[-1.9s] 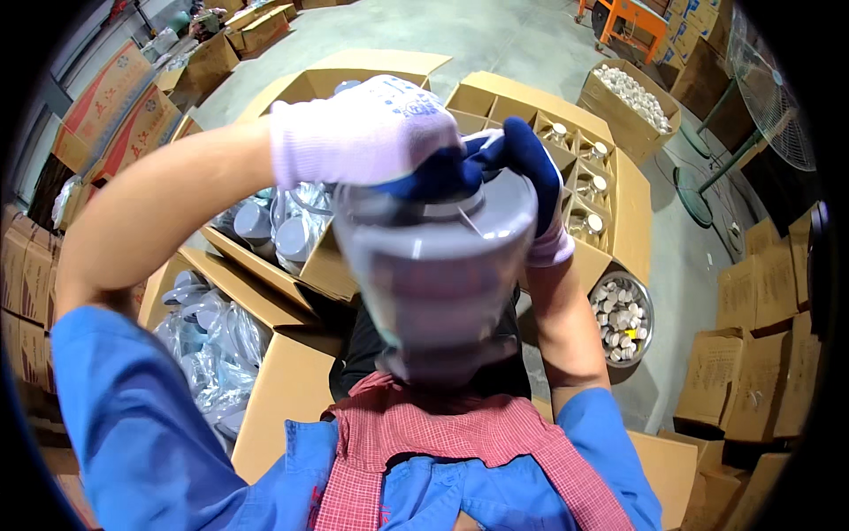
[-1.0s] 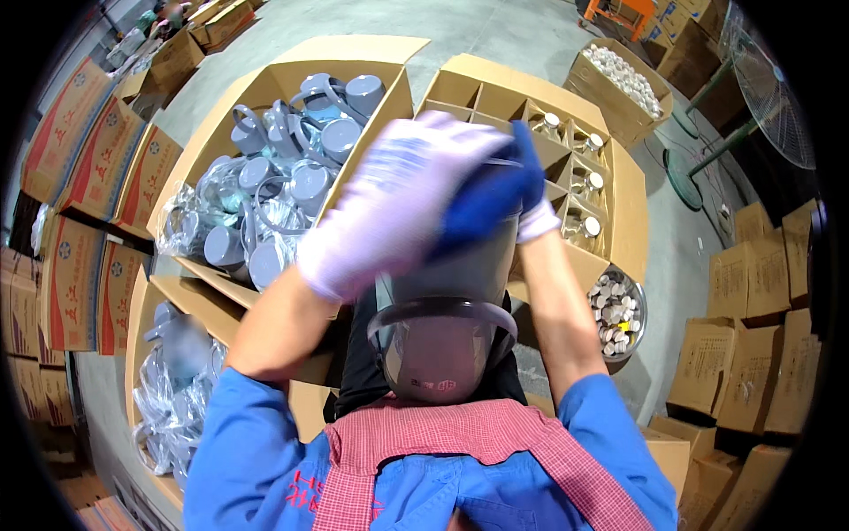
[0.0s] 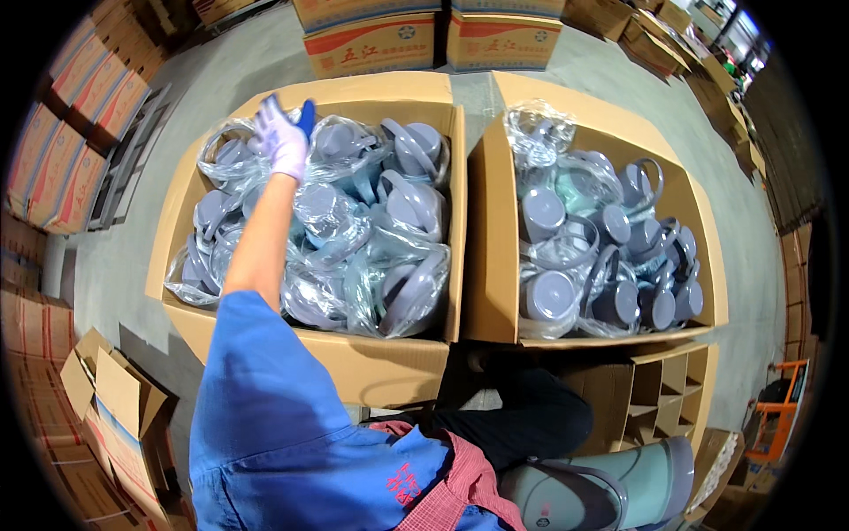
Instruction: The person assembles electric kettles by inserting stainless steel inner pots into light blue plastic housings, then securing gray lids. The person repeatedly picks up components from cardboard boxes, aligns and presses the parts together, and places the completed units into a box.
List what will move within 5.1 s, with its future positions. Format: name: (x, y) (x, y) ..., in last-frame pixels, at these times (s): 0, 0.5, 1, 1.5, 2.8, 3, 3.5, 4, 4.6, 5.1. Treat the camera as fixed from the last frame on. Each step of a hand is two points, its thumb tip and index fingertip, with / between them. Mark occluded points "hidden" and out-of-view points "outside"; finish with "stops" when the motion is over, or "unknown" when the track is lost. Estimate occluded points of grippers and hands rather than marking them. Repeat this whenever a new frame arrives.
mint green thermos with gray base: (604, 489) (601, 485) (596, 482) (610, 473) (584, 461) (581, 476) (588, 472) (574, 463) (703, 358) (683, 203)
clear plastic bag: hidden (328, 175) (384, 88) (679, 334) (625, 439) (626, 440) (638, 424) (605, 427) (699, 354) (683, 187)
left hand: (310, 105)/(273, 96) (369, 173)/(377, 157) (447, 102)/(449, 104) (674, 337)/(684, 338) (621, 400)/(623, 405) (650, 396)/(647, 402) (677, 451)/(660, 451) (515, 467)/(529, 469) (667, 355)/(695, 332) (670, 229)/(652, 212)
right hand: (643, 423)/(639, 414) (631, 408)/(627, 401) (696, 464)/(680, 451) (706, 443)/(709, 428) (547, 529)/(588, 517) (543, 526)/(585, 514) (540, 517)/(606, 502) outside/(480, 527) (663, 461)/(685, 451) (652, 417)/(674, 399)

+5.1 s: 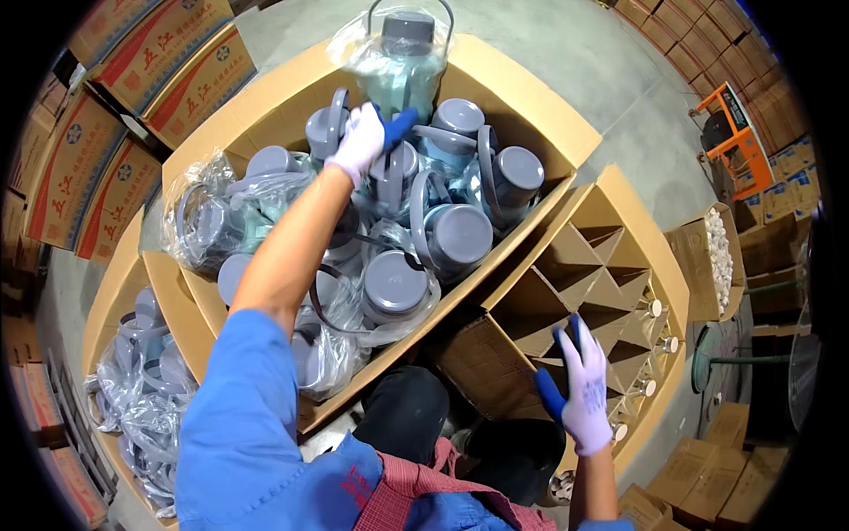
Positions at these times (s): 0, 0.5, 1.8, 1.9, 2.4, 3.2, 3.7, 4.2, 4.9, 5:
blue thermos housing with gray handle: (391, 175) (345, 154) (507, 465) (521, 470) (498, 448) (474, 438) stops
round gray base cap: hidden hidden (631, 478) (627, 484) (637, 433) (623, 313) (622, 336) (596, 307) (567, 277) (579, 274)
shiny silver inner liner: (614, 431) (614, 431) (614, 431) (614, 431) (614, 431) (614, 431) (659, 440) (669, 426) (506, 428) (506, 428)
left hand: (411, 122)/(383, 122) (151, 83)/(242, 14) (651, 511)/(665, 435) outside/(689, 476) (626, 359)/(636, 319) (632, 260)/(635, 257) (601, 387)/(600, 375) (632, 417)/(670, 388) (566, 293)/(563, 266) (564, 275)/(566, 262)
right hand: (543, 373)/(561, 330) (534, 434)/(552, 406) (674, 423)/(642, 434) (673, 382)/(647, 410) (682, 455)/(663, 398) (663, 348)/(650, 331) (681, 424)/(705, 401) (731, 491)/(745, 419) (575, 301)/(588, 286) (581, 312)/(601, 290)

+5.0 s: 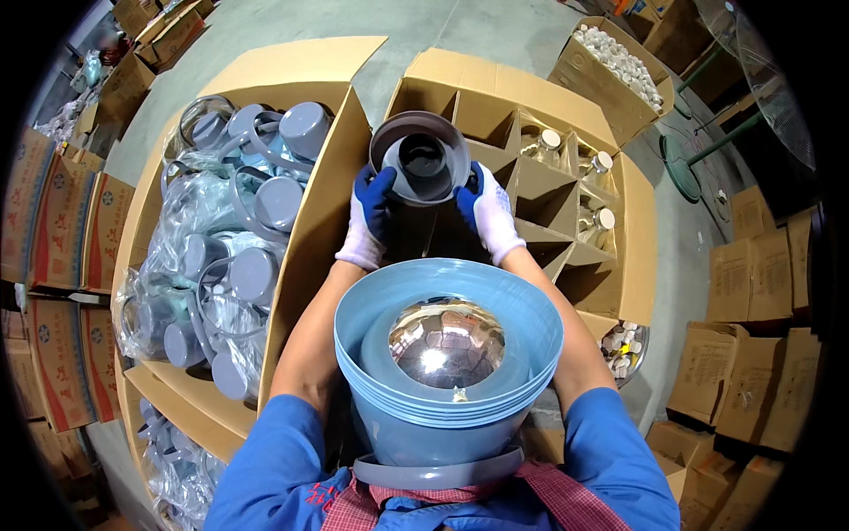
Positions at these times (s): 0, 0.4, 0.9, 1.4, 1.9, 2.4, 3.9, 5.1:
blue thermos housing with gray handle: (444, 388) (444, 388) (437, 423) (430, 456) (423, 412) (448, 422) (410, 429) outside
round gray base cap: (419, 158) (398, 171) (462, 377) (463, 373) (422, 379) (498, 349) (480, 337) (143, 370)
clear plastic bag: (188, 206) (188, 206) (188, 206) (188, 206) (188, 206) (188, 206) (342, 216) (191, 414)
left hand: (391, 168)/(397, 157) (343, 233)/(352, 167) (428, 431)/(440, 362) (454, 465)/(458, 361) (300, 310)/(328, 274) (413, 414)/(431, 376) (295, 289)/(290, 226) (279, 499)/(261, 507)
right hand: (458, 191)/(469, 158) (572, 197)/(519, 190) (580, 258)/(477, 284) (496, 473)/(538, 291) (523, 494)/(504, 385) (582, 257)/(479, 275) (601, 275)/(581, 271) outside

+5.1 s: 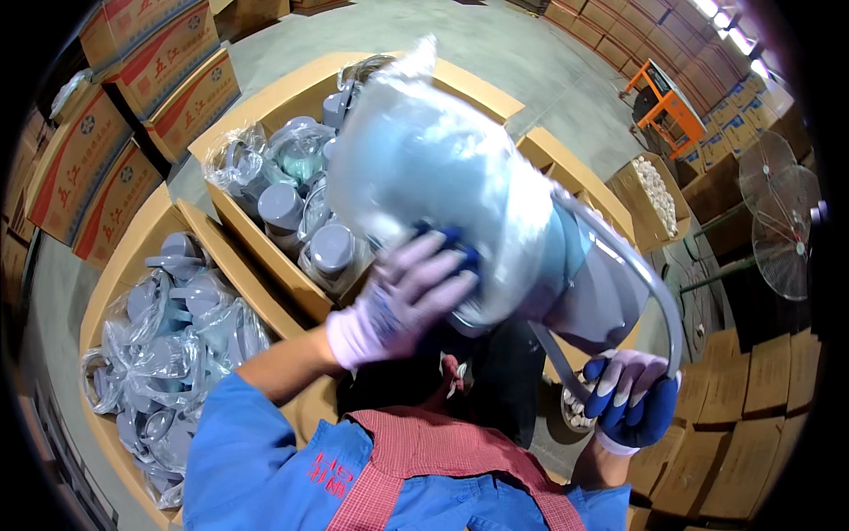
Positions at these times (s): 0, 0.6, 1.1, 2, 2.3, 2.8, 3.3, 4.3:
blue thermos housing with gray handle: (497, 226) (395, 93) (405, 73) (382, 132) stops
clear plastic bag: (438, 192) (380, 118) (386, 102) hidden hidden hidden hidden hidden
blue thermos housing with gray handle: hidden hidden hidden (437, 75) (543, 109) (564, 333) (537, 339) (526, 298)
round gray base cap: hidden hidden hidden hidden (451, 87) (587, 230) (572, 253) (557, 234)
clear plastic bag: hidden hidden hidden (414, 108) (483, 92) (567, 182) (431, 345) hidden
left hand: (444, 302)/(468, 276) (425, 136)/(421, 130) (458, 128)/(460, 124) (406, 163)/(407, 152) (406, 96)/(421, 100) (560, 135)/(568, 123) (528, 361)/(553, 334) (564, 190)/(558, 177)
right hand: (674, 370)/(629, 407) (451, 55)/(432, 50) (450, 56)/(437, 48) (484, 57)/(481, 59) (645, 176)/(639, 149) (669, 266)/(668, 237) (626, 271)/(612, 254) (630, 215)/(601, 201)

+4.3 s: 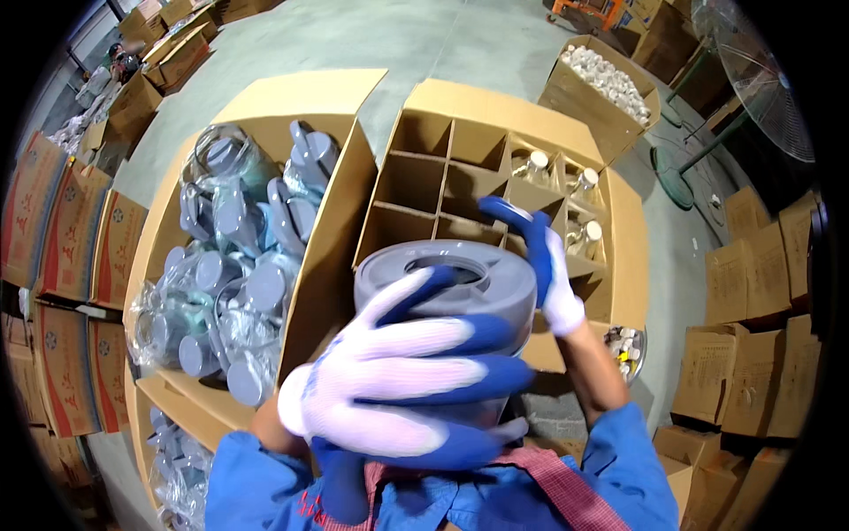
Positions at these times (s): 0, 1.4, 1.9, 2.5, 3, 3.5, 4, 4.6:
blue thermos housing with gray handle: (444, 372) (440, 386) (440, 386) (440, 386) (440, 386) (440, 386) (439, 437) (437, 417)
round gray base cap: (444, 285) (412, 214) (411, 224) (409, 248) (400, 189) (402, 200) (472, 378) (463, 389)
shiny silver inner liner: (584, 238) (587, 251) (513, 212) (436, 340) (442, 352) (442, 352) hidden hidden
left hand: (386, 268)/(390, 222) (411, 198)/(406, 183) (456, 188)/(493, 137) (452, 364)/(458, 318) (379, 195)/(379, 170) (371, 251)/(344, 180) (455, 412)/(461, 341) (444, 431)/(442, 369)
right hand: (535, 247)/(481, 221) (584, 240)/(585, 224) (583, 408)/(657, 352) (495, 210)/(463, 211) (433, 204)/(423, 163) (537, 221)/(467, 228) (558, 359)/(498, 295) (513, 360)/(501, 332)

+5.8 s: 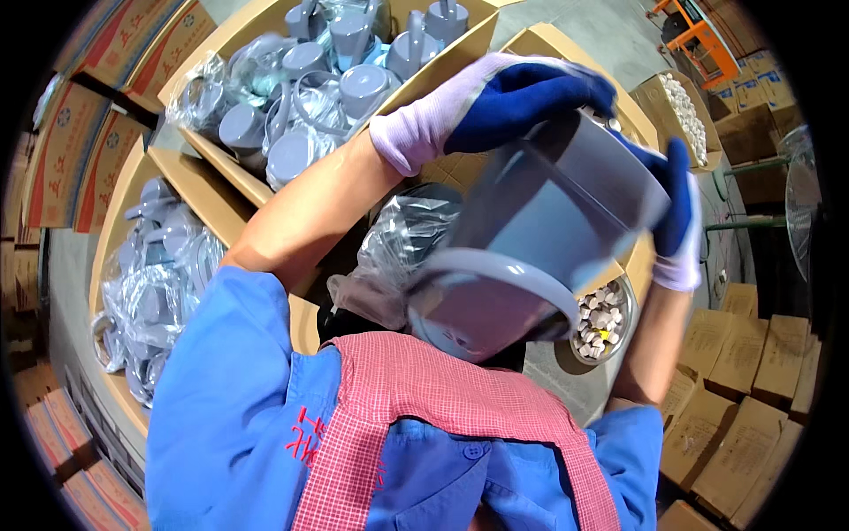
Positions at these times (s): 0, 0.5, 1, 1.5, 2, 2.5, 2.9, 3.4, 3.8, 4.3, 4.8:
blue thermos housing with gray handle: (524, 252) (554, 322) (555, 262) (474, 221) (508, 119) outside (395, 6) stops
round gray base cap: (597, 166) (671, 305) (629, 209) (521, 112) (413, 55) hidden hidden hidden hidden hidden hidden
clear plastic bag: (395, 252) (438, 179) (554, 55) (497, 157) (482, 107) outside (383, 5) hidden hidden hidden hidden
blue thermos housing with gray handle: (411, 53) (411, 53) (411, 53) (411, 53) (411, 53) (411, 53) (411, 53) outside (480, 161) (532, 269) (552, 229)
clear plastic bag: hidden hidden hidden hidden hidden hidden hidden outside (386, 24) (415, 163) (440, 236)
left hand: (565, 102)/(580, 98) (457, 54)/(466, 53) (539, 79)/(546, 83) (373, 284)/(393, 272) (493, 234)/(511, 226) (359, 26)/(349, 21) (346, 32)/(340, 24) (353, 8)/(345, 7) (445, 17)/(458, 27) (415, 247)/(420, 236) (591, 126)/(603, 113)
right hand: (674, 147)/(623, 152) (694, 287)/(698, 271) (651, 145)/(628, 130) (481, 398)/(476, 372) (649, 306)/(611, 332) outside (406, 5)/outside outside (471, 372)/(437, 349) (645, 183)/(621, 161) (636, 174)/(605, 163)

